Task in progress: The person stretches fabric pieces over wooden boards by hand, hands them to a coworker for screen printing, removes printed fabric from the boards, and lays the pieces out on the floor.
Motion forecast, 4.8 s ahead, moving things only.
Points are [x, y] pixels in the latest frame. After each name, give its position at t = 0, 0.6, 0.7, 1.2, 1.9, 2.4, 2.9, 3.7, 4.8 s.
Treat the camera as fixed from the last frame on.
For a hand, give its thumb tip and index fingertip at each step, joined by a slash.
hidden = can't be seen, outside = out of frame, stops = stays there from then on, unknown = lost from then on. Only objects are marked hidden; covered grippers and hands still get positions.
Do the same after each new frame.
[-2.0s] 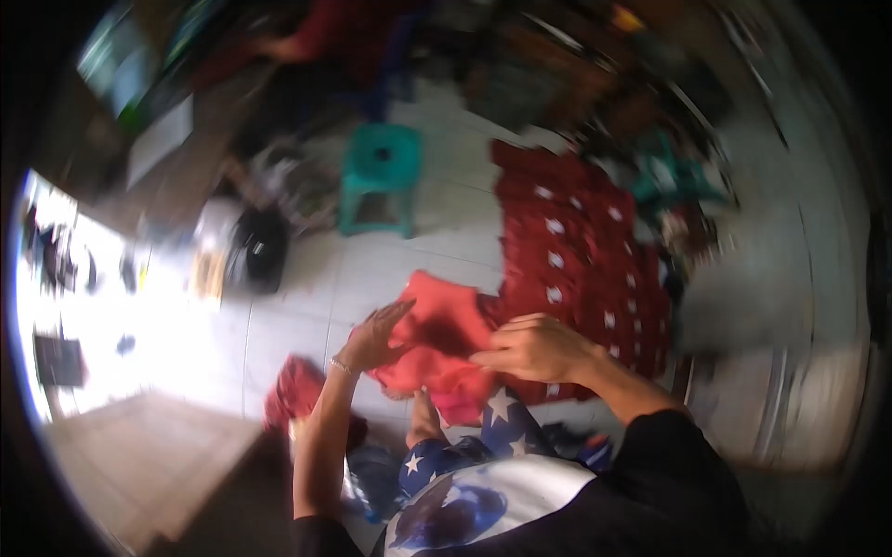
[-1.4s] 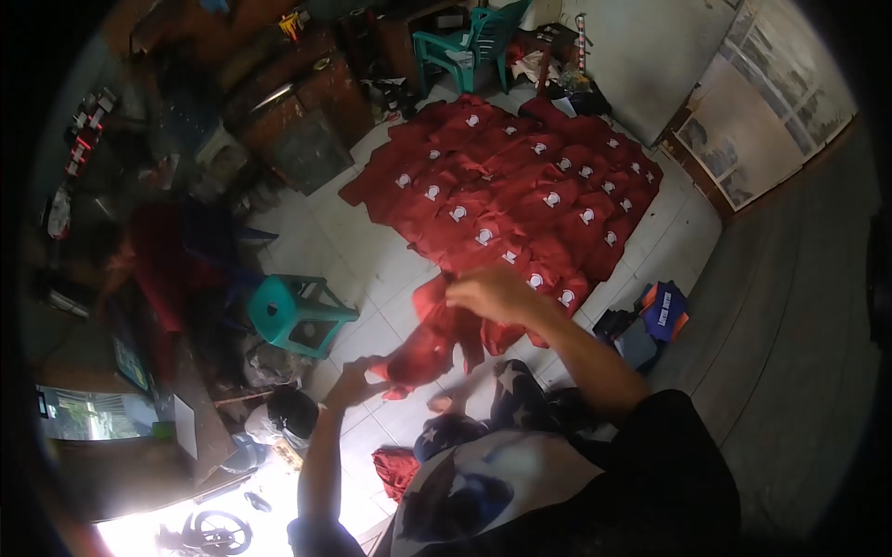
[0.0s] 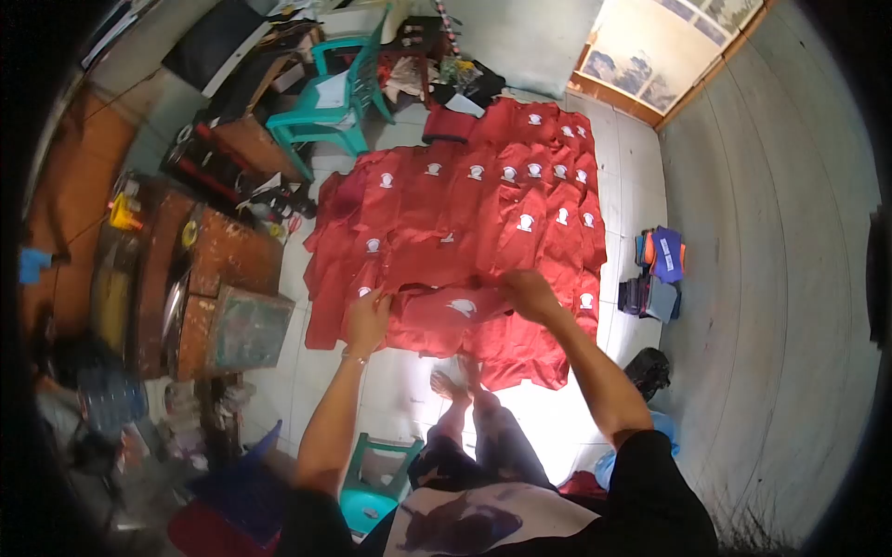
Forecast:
red vest with white logo: [440, 315] [446, 252] [456, 234] [456, 231] [456, 242] [463, 234] [463, 234] hidden hidden
stained wooden board: hidden hidden hidden hidden hidden [596, 510] [596, 510] [603, 510] [515, 506]
plain red vest: hidden hidden hidden hidden hidden hidden [547, 511] [547, 511] [583, 498]
left hand: [388, 294]/[384, 298] [411, 198]/[405, 202] [420, 179]/[409, 172] [421, 313]/[412, 308] [408, 270]/[403, 271] [462, 379]/[456, 376] [469, 378]/[466, 377] [601, 509]/[600, 502] [599, 520]/[602, 518]
right hand: [501, 287]/[506, 283] [485, 201]/[489, 201] [492, 178]/[499, 173] [510, 327]/[514, 325] [494, 292]/[499, 293] [502, 389]/[503, 391] [500, 485]/[494, 483] [497, 490]/[498, 489] [511, 507]/[508, 500]

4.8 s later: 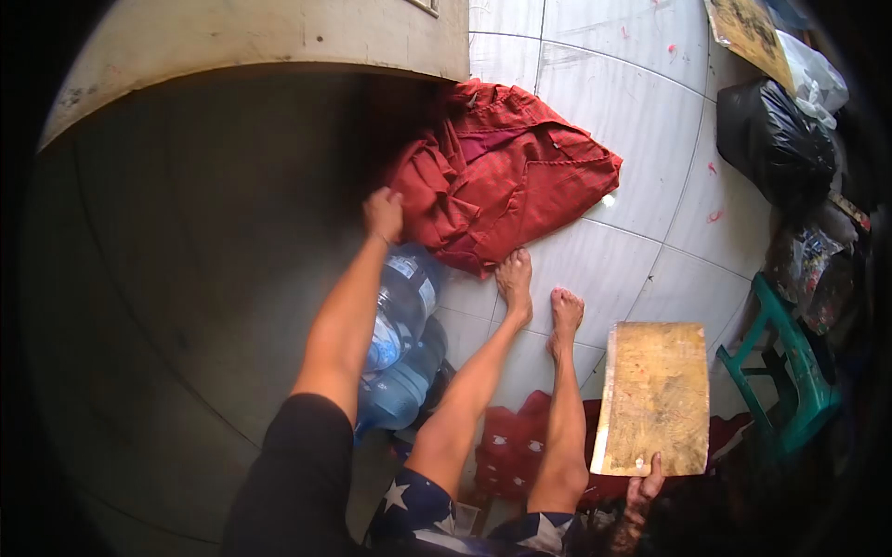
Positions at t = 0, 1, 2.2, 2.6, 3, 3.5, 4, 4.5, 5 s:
stained wooden board: [654, 397] [661, 474] outside outside outside outside [457, 537] outside outside
plain red vest: [453, 188] [352, 328] hidden hidden [795, 150] hidden hidden hidden hidden
left hand: [404, 196]/[396, 198] [201, 522]/[206, 490] unknown
right hand: [659, 452]/[658, 445] [658, 525]/[666, 510] outside outside outside outside outside outside outside

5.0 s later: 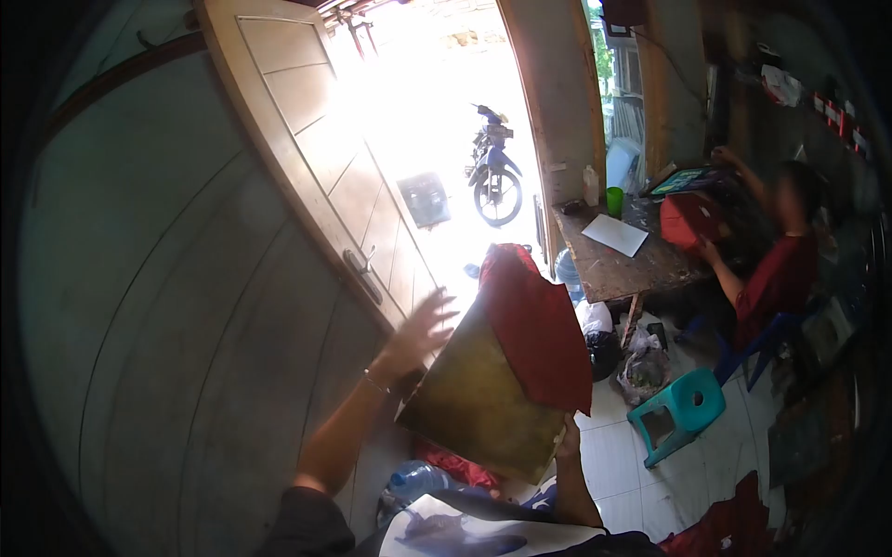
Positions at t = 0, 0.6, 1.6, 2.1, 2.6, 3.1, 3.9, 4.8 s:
stained wooden board: [481, 393] [496, 387] [471, 392] [495, 422] [487, 422] [478, 447] [479, 471] [478, 469]
plain red vest: [537, 331] [558, 320] [518, 334] [517, 373] [516, 366] [512, 404] [519, 437] [515, 433]
left hand: [445, 324]/[440, 285] [491, 290]/[489, 275] [424, 313]/[437, 284] [426, 356]/[434, 354] [401, 370]/[410, 364] [402, 393]/[407, 378] [423, 404]/[438, 406] [423, 406]/[433, 405]
right hand: [564, 414]/[554, 404] [581, 415]/[572, 405] [563, 416]/[559, 402] [611, 395]/[606, 387] [620, 396]/[615, 391] [611, 439]/[609, 436] [607, 399]/[605, 400] [602, 410]/[601, 400]

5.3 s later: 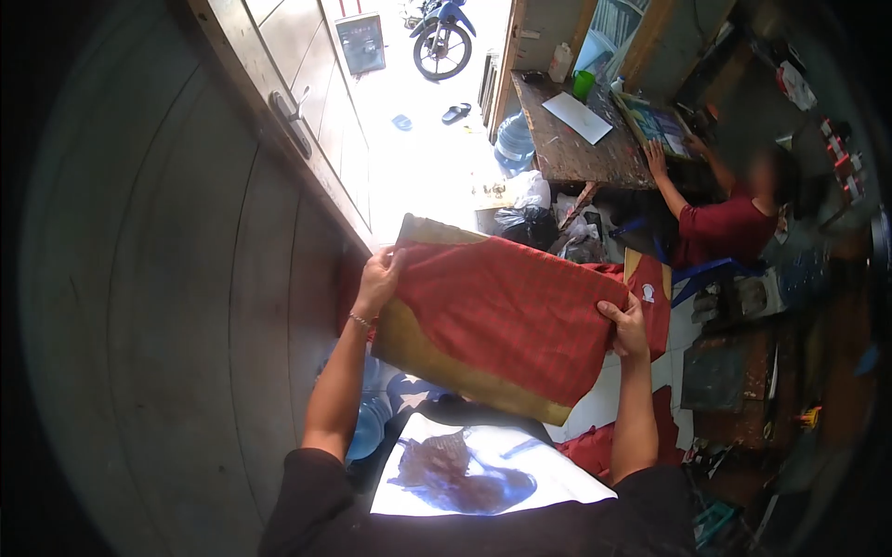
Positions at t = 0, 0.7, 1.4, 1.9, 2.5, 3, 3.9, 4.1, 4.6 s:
stained wooden board: [460, 355] [504, 175] [615, 143] [629, 127] [655, 128] [670, 134] stops
plain red vest: [502, 313] [574, 167] [641, 175] [643, 161] [662, 151] stops
left hand: [396, 249]/[395, 247] [496, 285]/[528, 326] [546, 92]/[545, 86] [571, 86]/[569, 86] [648, 98]/[648, 95] [663, 115]/[670, 101] [587, 152]/[587, 152] [562, 156]/[569, 155] [565, 199]/[565, 201]
right hand: [601, 303]/[601, 286] [632, 159]/[645, 158] [682, 213]/[688, 224] [660, 181]/[662, 193] [671, 160]/[674, 170] [670, 157]/[670, 161] [635, 158]/[635, 163] [581, 201]/[579, 206] [536, 321]/[533, 321]

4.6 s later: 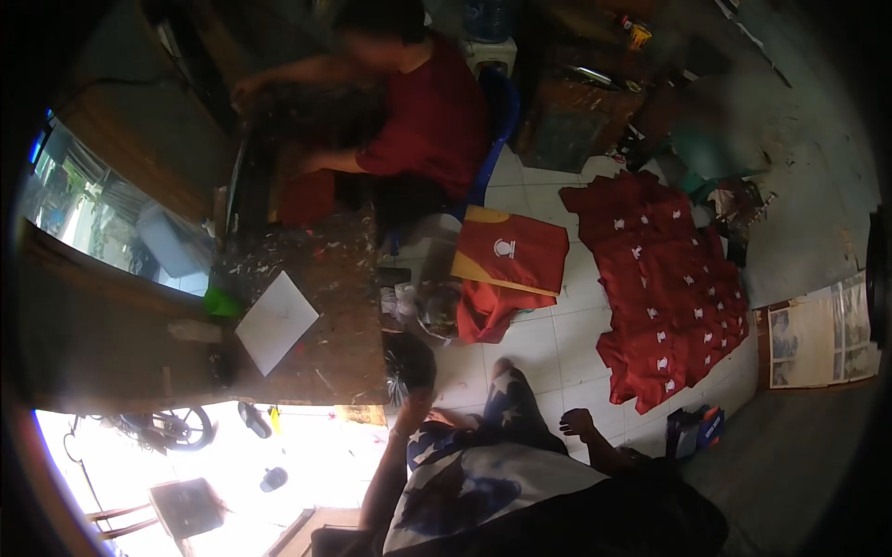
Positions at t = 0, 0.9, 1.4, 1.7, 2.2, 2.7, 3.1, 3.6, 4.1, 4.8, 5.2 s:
red vest with white logo: [506, 260] [511, 255] [548, 276] [565, 395] [550, 449] [549, 425] [573, 416] [688, 358] [751, 299] [718, 189] [716, 148]
light wooden board: [485, 265] [486, 254] [550, 295] [567, 389] [564, 490] [526, 506] [538, 504] stops
left hand: [432, 397]/[429, 391] [451, 264]/[450, 258] [526, 304]/[526, 298] [564, 411]/[557, 408] [577, 513]/[576, 512] [548, 519]/[548, 517] [557, 477]/[549, 477] [627, 371]/[626, 364] [699, 282]/[692, 282] [682, 177]/[674, 181] [678, 162]/[678, 151]
right hand: [563, 416]/[561, 417] [637, 329]/[637, 330] [524, 261]/[516, 252] [562, 382]/[558, 378] [564, 411]/[560, 409] [592, 410]/[587, 409] [614, 403]/[606, 402] [711, 349]/[706, 347] [756, 292]/[754, 288] [736, 211]/[734, 211] [726, 188]/[725, 189]

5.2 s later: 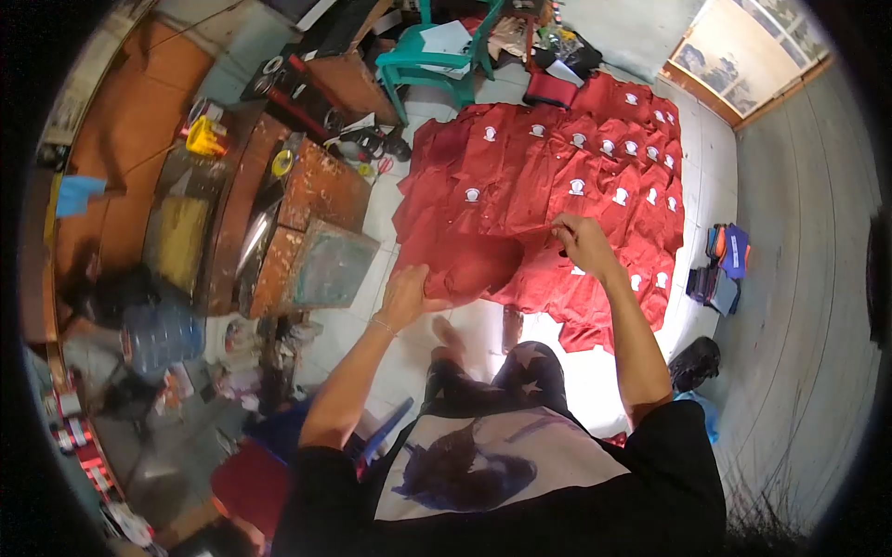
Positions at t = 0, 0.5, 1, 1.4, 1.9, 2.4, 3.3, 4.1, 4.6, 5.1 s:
red vest with white logo: [471, 265] [386, 172] [478, 115] [520, 135] [515, 166] [520, 166] [516, 177] hidden hidden hidden
left hand: [444, 297]/[425, 279] [382, 214]/[384, 208] [444, 155]/[442, 156] [492, 118]/[480, 106] [466, 214]/[456, 211] [475, 214]/[470, 213] [478, 340]/[473, 343] [655, 499]/[655, 497] [687, 470]/[688, 465] [663, 485]/[668, 483]
right hand: [558, 230]/[556, 228] [513, 228]/[513, 224] [550, 161]/[548, 160] [559, 133]/[562, 130] [541, 221]/[550, 224] [550, 228]/[549, 233] [528, 307]/[530, 298] [590, 401]/[591, 399] [574, 475]/[573, 472] [600, 500]/[599, 497]

